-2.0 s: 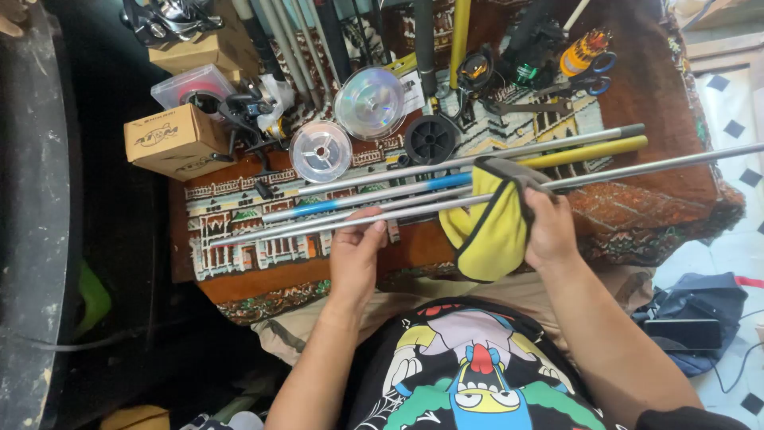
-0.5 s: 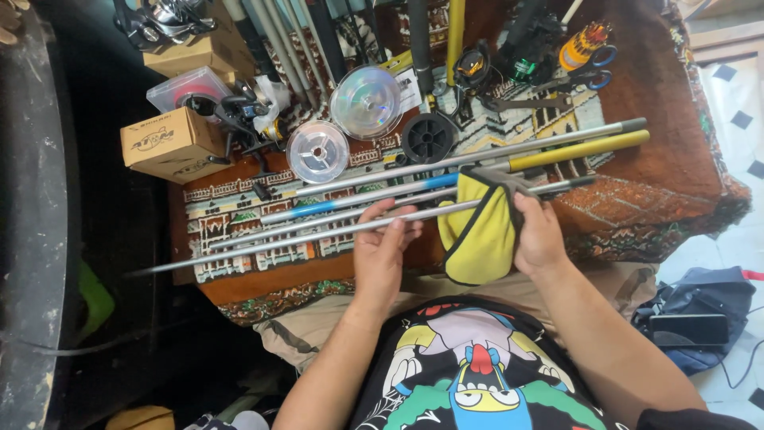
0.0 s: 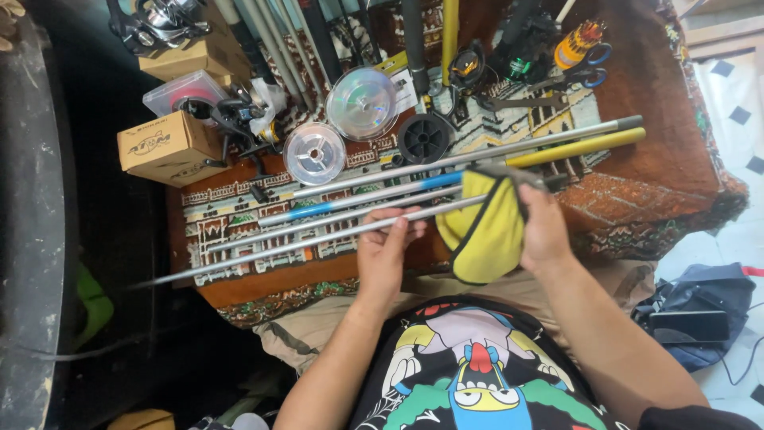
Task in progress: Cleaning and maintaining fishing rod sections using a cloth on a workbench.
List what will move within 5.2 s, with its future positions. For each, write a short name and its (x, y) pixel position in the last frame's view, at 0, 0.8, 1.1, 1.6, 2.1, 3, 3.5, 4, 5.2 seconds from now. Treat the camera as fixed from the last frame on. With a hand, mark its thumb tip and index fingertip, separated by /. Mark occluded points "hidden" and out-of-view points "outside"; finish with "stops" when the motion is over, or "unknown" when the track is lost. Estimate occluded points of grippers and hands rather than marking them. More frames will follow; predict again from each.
silver telescopic fishing rod with red tip: (356, 229) (385, 222) (408, 229) (403, 225) (452, 213) (504, 205) (525, 193) (509, 201) (516, 206)
yellow and grey cloth: (485, 225) (483, 226) (462, 241) (463, 239) (469, 233) (460, 237) (462, 235) (460, 234) (448, 243)
left hand: (400, 219)/(400, 213) (401, 218)/(402, 211) (429, 224)/(428, 218) (430, 222)/(428, 208) (426, 224)/(428, 210) (412, 220)/(422, 208) (415, 227)/(415, 219) (402, 223)/(401, 215) (434, 237)/(427, 226)
right hand: (518, 189)/(509, 178) (520, 188)/(508, 185) (484, 203)/(476, 203) (485, 205)/(480, 195) (482, 208)/(490, 188) (469, 213)/(472, 194) (466, 213)/(466, 195) (463, 210)/(463, 196) (436, 240)/(438, 211)

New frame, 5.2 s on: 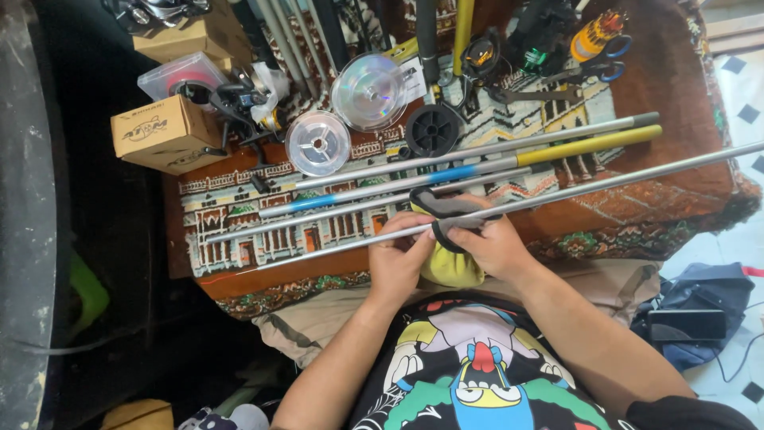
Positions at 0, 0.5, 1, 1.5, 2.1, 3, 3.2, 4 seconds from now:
silver telescopic fishing rod with red tip: (525, 203) (510, 194) (432, 219) (415, 215) (401, 216) (397, 228) (404, 222) (450, 214)
yellow and grey cloth: (454, 239) (463, 230) (455, 239) (468, 237) (616, 185) (463, 136) stops
left hand: (440, 232)/(433, 221) (397, 217)/(397, 204) (423, 225)/(421, 206) (398, 219)/(392, 201) (377, 219)/(370, 214) (419, 226)/(415, 219) (426, 223)/(423, 209) (389, 211)/(390, 199)
right hand: (441, 236)/(444, 205) (473, 208)/(474, 185) (462, 223)/(467, 199) (481, 213)/(480, 195) (715, 167)/(715, 155) (454, 198)/(457, 164) (447, 226)/(440, 200) (456, 217)/(444, 204)

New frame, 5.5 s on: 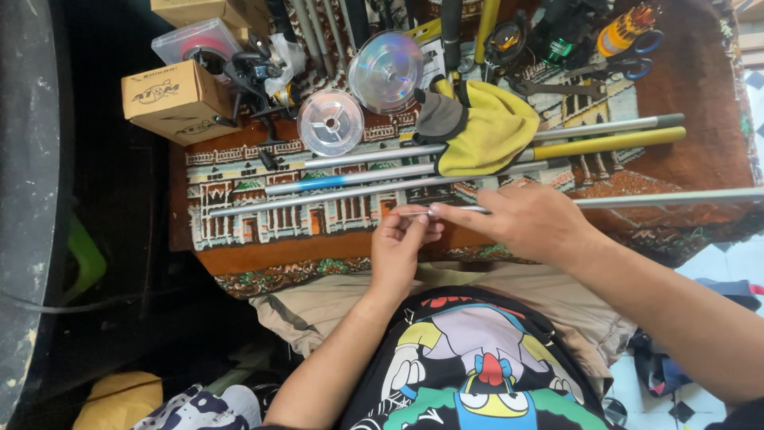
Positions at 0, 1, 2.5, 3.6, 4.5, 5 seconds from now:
silver telescopic fishing rod with red tip: (663, 198) (671, 222) (676, 239) (632, 196) (587, 190) (586, 198)
yellow and grey cloth: (481, 127) (481, 127) (465, 159) (436, 171) (429, 164) (438, 161)
left hand: (423, 217)/(424, 211) (429, 222)/(432, 218) (433, 212)/(435, 201) (367, 198)/(366, 201) (360, 199)/(363, 202) (402, 210)/(403, 210)
right hand: (475, 212)/(438, 205) (480, 225)/(447, 217) (499, 230)/(465, 205) (472, 194)/(481, 192) (469, 197)/(468, 185) (470, 204)/(472, 194)

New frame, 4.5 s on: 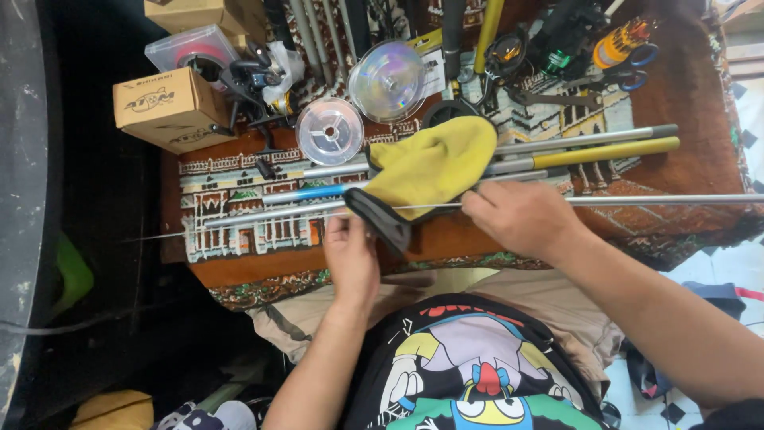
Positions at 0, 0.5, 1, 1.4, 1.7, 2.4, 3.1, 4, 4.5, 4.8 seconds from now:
silver telescopic fishing rod with red tip: (585, 201) (584, 208) (580, 217) (574, 220) (570, 217) (597, 203) (573, 208) (605, 202) (592, 207) (599, 203)
yellow and grey cloth: (427, 173) (436, 170) (439, 170) (441, 174) (448, 176) (434, 174) (442, 170) (434, 174) (429, 172) (416, 176)
left hand: (358, 209)/(361, 212) (400, 219)/(402, 219) (413, 231)/(412, 228) (429, 235)/(427, 238) (442, 244)/(440, 244) (387, 217)/(386, 224) (427, 226)/(427, 229) (397, 225)/(399, 229) (385, 220)/(390, 228) (351, 209)/(353, 217)
right hand: (469, 207)/(467, 194) (469, 214)/(471, 203) (464, 229)/(466, 220) (454, 243)/(459, 227) (456, 249)/(466, 233) (476, 216)/(484, 214) (456, 230)/(466, 222) (471, 220)/(481, 217) (462, 221)/(472, 220) (473, 211)/(490, 207)

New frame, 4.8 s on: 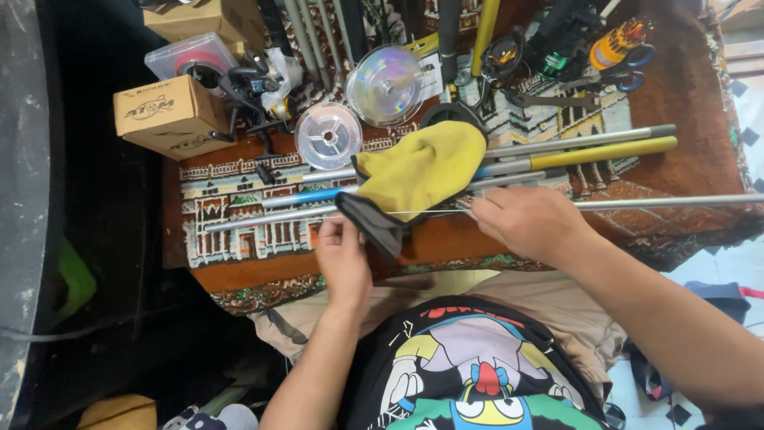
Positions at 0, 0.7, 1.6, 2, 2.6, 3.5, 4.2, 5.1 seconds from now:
silver telescopic fishing rod with red tip: (597, 204) (568, 214) (593, 206) (594, 207) (591, 204) (637, 201) (660, 209) (642, 206)
yellow and grey cloth: (414, 179) (420, 181) (417, 181) (419, 183) (429, 181) stops
left hand: (350, 213)/(353, 221) (400, 237)/(395, 241) (375, 225)/(377, 230) (382, 228)/(385, 232) (426, 236)/(431, 241) (432, 237)/(432, 238) (425, 241)/(425, 233) (431, 250)/(423, 233)
right hand: (472, 214)/(489, 209) (455, 233)/(466, 231) (465, 222)/(474, 220) (465, 222)/(471, 220) (450, 234)/(456, 229) (456, 239)/(466, 236) (460, 218)/(453, 207) (448, 234)/(459, 231)

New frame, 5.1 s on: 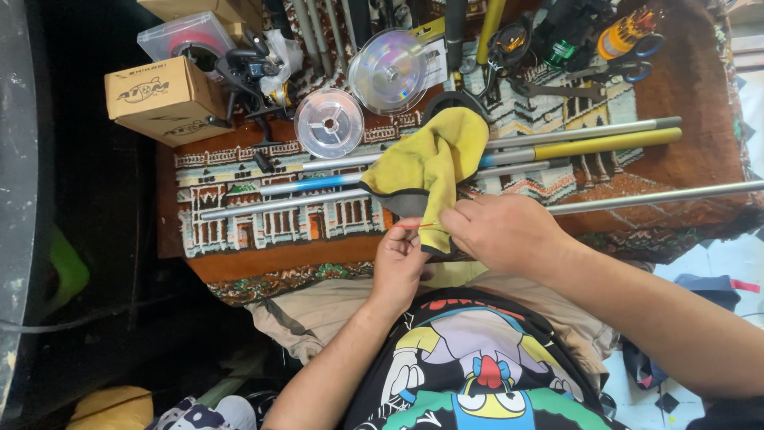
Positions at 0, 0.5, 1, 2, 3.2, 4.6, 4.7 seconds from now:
silver telescopic fishing rod with red tip: (651, 198) (645, 192) (630, 176) (647, 189) (594, 208) (574, 212) (574, 213)
left hand: (432, 241)/(424, 225) (431, 229)/(431, 226) (431, 230)/(433, 230) (423, 232)/(422, 229) (372, 209)/(375, 214) (384, 214)/(391, 220) (392, 210)/(399, 217)
right hand: (452, 225)/(463, 222) (457, 225)/(458, 218) (460, 231)/(461, 213) (471, 226)/(465, 217) (469, 211)/(468, 204) (463, 219)/(472, 212) (459, 222)/(471, 212)

